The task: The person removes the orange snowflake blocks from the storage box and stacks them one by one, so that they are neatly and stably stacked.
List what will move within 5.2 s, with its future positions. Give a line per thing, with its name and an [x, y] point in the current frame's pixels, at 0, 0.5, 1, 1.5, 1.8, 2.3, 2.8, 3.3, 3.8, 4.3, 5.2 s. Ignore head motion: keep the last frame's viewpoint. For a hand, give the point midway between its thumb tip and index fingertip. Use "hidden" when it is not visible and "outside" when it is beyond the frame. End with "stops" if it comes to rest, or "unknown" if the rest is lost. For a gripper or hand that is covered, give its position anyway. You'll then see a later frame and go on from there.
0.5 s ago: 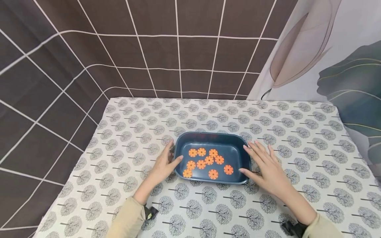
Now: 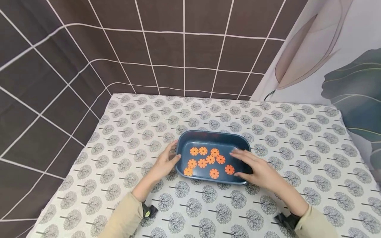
orange snowflake block: [230, 170] [230, 170] [229, 170] [229, 171] [229, 169] [227, 164] [236, 161] [251, 161] [259, 163] [262, 165] [258, 166]
right hand: [236, 165] [229, 170] [231, 173] [231, 173] [229, 170] [227, 165] [237, 162] [253, 163] [262, 166] [264, 166] [261, 167]

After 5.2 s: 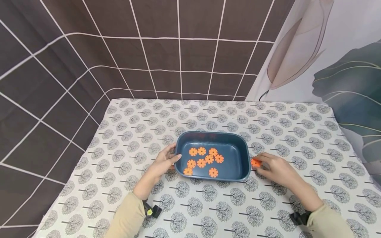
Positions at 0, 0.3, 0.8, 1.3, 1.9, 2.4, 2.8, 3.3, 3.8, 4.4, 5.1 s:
right hand: [258, 164] [256, 163] [257, 164] [259, 160] [252, 157] [232, 160] [226, 164] [218, 169] [211, 173] [213, 173] [215, 173]

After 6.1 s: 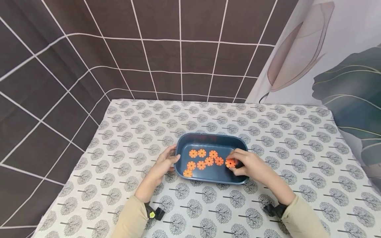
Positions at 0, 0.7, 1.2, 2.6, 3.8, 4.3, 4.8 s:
orange snowflake block: [231, 163] [250, 164] [258, 166] stops
right hand: [232, 165] [252, 168] [259, 169] [257, 167] [261, 165] [260, 157] [241, 150]

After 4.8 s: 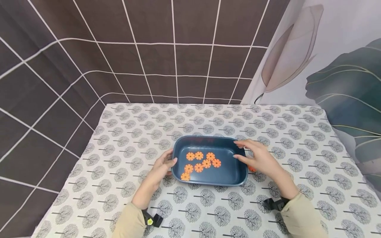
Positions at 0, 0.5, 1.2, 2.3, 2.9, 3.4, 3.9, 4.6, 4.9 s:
orange snowflake block: [217, 163] [217, 163] [217, 163] [216, 163] [217, 163] [216, 159] [222, 158] [240, 159] [250, 157]
right hand: [238, 151] [223, 154] [216, 161] [217, 165] [217, 166] [217, 161] [223, 159] [242, 161] [251, 161]

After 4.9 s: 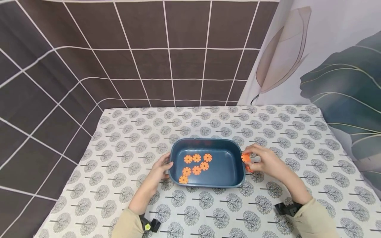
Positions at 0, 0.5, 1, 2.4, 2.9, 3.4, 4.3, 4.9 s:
orange snowflake block: [246, 158] [252, 161] [251, 165] stops
right hand: [248, 161] [254, 163] [253, 168] [251, 168] [259, 158] [254, 149] [224, 154] [208, 163]

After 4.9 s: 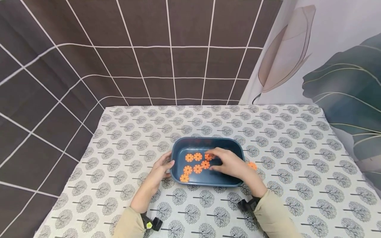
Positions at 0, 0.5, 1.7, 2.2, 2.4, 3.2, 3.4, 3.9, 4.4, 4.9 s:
orange snowflake block: [205, 165] [205, 165] [205, 165] [205, 166] [205, 166] [205, 163] [207, 164] [218, 163] [231, 162] [246, 159]
right hand: [210, 162] [205, 165] [205, 168] [205, 168] [204, 168] [205, 165] [207, 165] [219, 165] [232, 165] [247, 162]

